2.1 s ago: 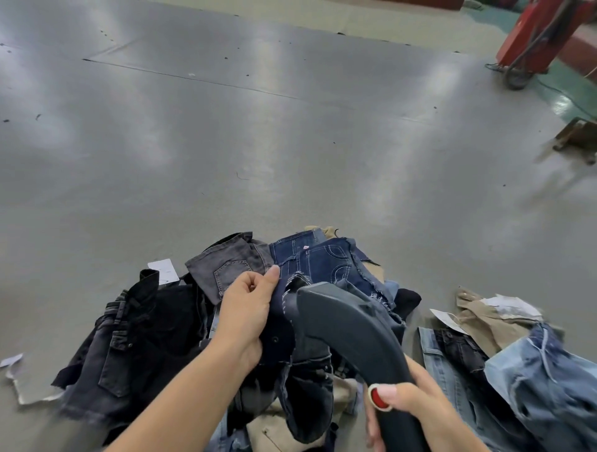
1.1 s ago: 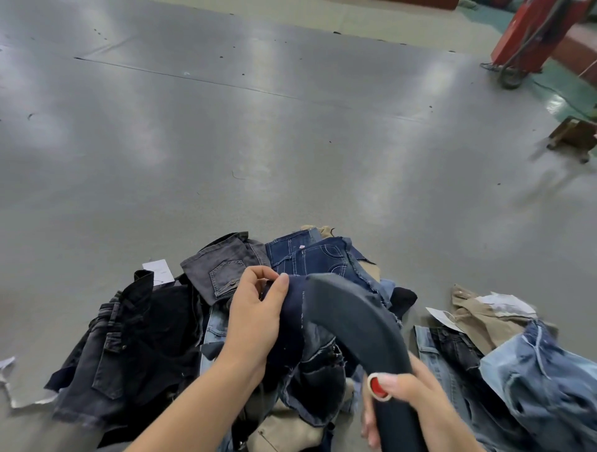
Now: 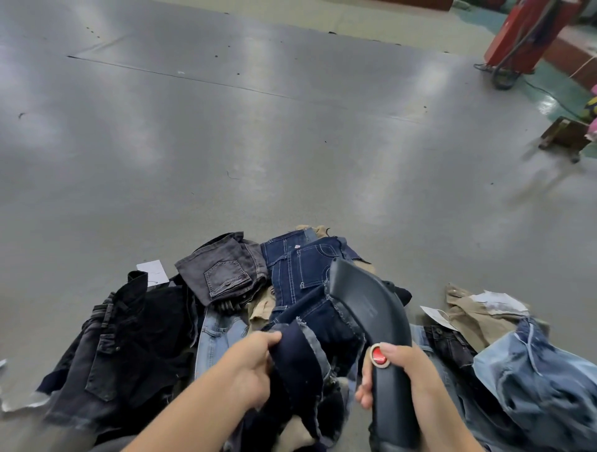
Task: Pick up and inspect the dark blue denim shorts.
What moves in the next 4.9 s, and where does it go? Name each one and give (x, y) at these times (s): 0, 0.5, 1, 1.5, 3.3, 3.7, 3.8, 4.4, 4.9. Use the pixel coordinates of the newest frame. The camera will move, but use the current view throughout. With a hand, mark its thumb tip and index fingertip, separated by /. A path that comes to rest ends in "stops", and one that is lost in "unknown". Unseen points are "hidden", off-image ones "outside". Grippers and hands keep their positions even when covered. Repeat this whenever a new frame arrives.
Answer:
dark blue denim shorts: (303, 368) (306, 378) (298, 356) (296, 351) hidden (309, 366) (308, 366) (290, 362) (290, 365)
dark gray handheld nozzle with red button: (387, 340) (379, 345) (386, 344) (380, 347) (361, 332) (359, 334) (351, 340) (361, 346) (369, 350)
left hand: (285, 336)/(296, 342) (309, 335)/(322, 355) (284, 284)/(296, 297) (290, 292)/(303, 283) unknown
right hand: (372, 359)/(358, 368) (365, 371)/(353, 360) (375, 386)/(351, 372) (370, 399)/(340, 358) (343, 346)/(334, 338) (342, 361)/(332, 337) (335, 374)/(324, 347) unknown

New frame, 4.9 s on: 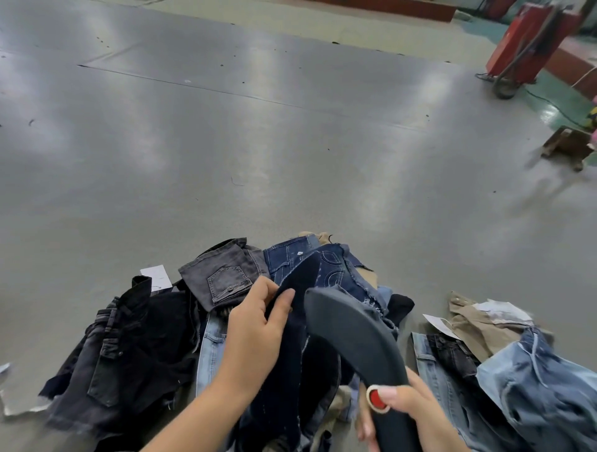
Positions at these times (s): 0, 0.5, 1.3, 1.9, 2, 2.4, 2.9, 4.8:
dark blue denim shorts: (294, 373) (300, 377) (297, 371) (301, 366) (300, 366) (310, 366) (313, 356) (301, 312)
dark gray handheld nozzle with red button: (373, 359) (384, 353) (394, 359) (405, 347) (377, 366) (410, 337) (410, 330) (395, 332)
left hand: (290, 291)/(282, 308) (297, 297)/(284, 320) (279, 294)/(274, 312) (284, 297)/(280, 315) (284, 296)/(281, 315) (290, 296)/(286, 316) (292, 274)/(289, 291) (265, 304)/(276, 313)
right hand: (362, 422)/(348, 404) (366, 387)/(357, 392) (392, 402)/(375, 414) (392, 367)/(388, 384) (382, 410)/(353, 388) (393, 338)/(393, 362) (394, 328)/(387, 345) (371, 358)/(385, 322)

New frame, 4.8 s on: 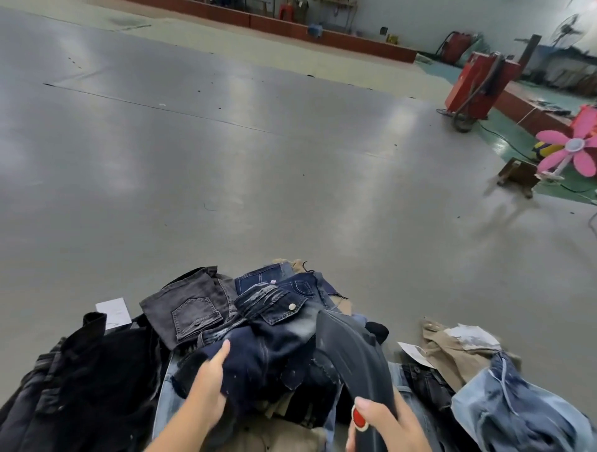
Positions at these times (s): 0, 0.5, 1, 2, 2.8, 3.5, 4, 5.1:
dark blue denim shorts: (271, 349) (260, 360) (258, 364) (265, 367) (281, 390) (275, 389) (268, 389) (279, 412)
dark gray handheld nozzle with red button: (364, 377) (358, 380) (352, 383) (315, 403) (377, 380) (351, 388) (356, 386) (369, 386)
left hand: (232, 343)/(244, 352) (232, 271)/(256, 279) (235, 303)/(252, 299) (236, 297)/(254, 317) (254, 359)/(268, 343) (258, 327)/(280, 333) (263, 323)/(280, 311) (289, 365)/(292, 364)

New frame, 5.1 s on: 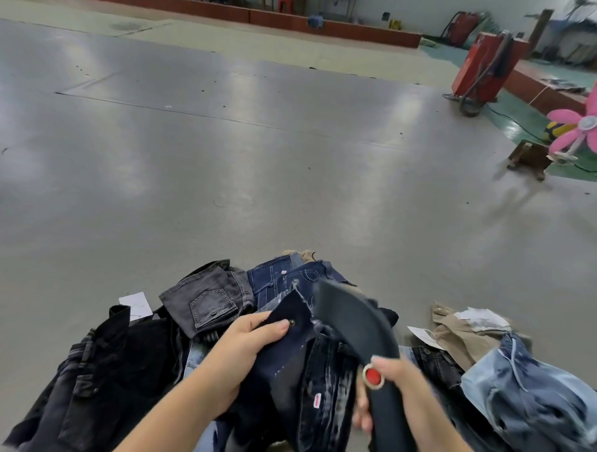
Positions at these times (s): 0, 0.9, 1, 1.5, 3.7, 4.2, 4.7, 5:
dark blue denim shorts: (294, 377) (291, 346) (299, 348) (301, 359) hidden hidden hidden (292, 367)
dark gray handheld nozzle with red button: (375, 354) (434, 332) (424, 334) (405, 340) hidden hidden hidden (366, 352)
left hand: (301, 337)/(304, 336) (334, 390)/(332, 353) (310, 363)/(313, 351) (272, 357)/(257, 326) unknown
right hand: (362, 377)/(361, 399) (405, 330)/(399, 375) (397, 350)/(383, 369) (383, 359)/(373, 358) unknown

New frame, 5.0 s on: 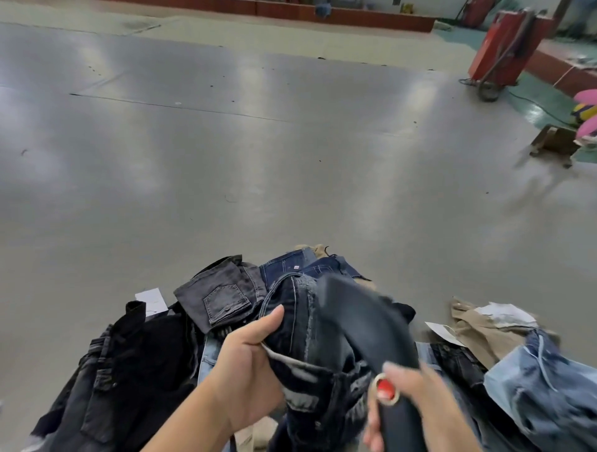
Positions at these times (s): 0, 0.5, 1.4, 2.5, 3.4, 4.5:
dark blue denim shorts: (308, 368) (301, 366) (295, 351) (318, 369) (295, 339) (313, 350)
dark gray handheld nozzle with red button: (387, 354) (377, 376) (376, 340) (381, 349) (346, 381) (429, 349)
left hand: (292, 323)/(328, 329) (273, 297)/(317, 308) (290, 329)/(310, 319) (246, 318)/(276, 332) (247, 293)/(285, 297) (261, 318)/(262, 318)
right hand: (369, 400)/(360, 386) (390, 430)/(348, 370) (361, 358)/(354, 346) (369, 385)/(355, 323) (339, 415)/(341, 347) (410, 356)/(402, 363)

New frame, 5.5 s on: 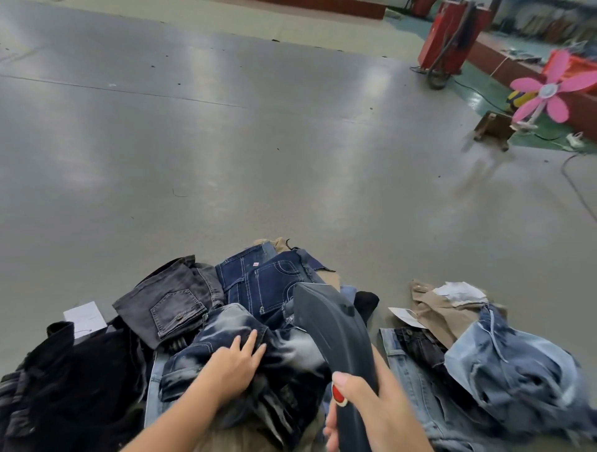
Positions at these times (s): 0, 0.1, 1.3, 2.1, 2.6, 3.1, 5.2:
dark blue denim shorts: (261, 368) (261, 372) (255, 426) (230, 421) (224, 401) (218, 380) hidden
dark gray handheld nozzle with red button: (347, 359) (341, 363) (348, 351) (360, 334) (358, 369) (337, 404) hidden
left hand: (241, 362)/(259, 342) (240, 358)/(263, 338) (248, 363)/(260, 381) (132, 354)/(206, 334) unknown
right hand: (329, 386)/(328, 335) (323, 383)/(320, 337) (332, 358)/(324, 368) (345, 342)/(335, 348) (335, 416)/(318, 357) outside/(311, 373) unknown

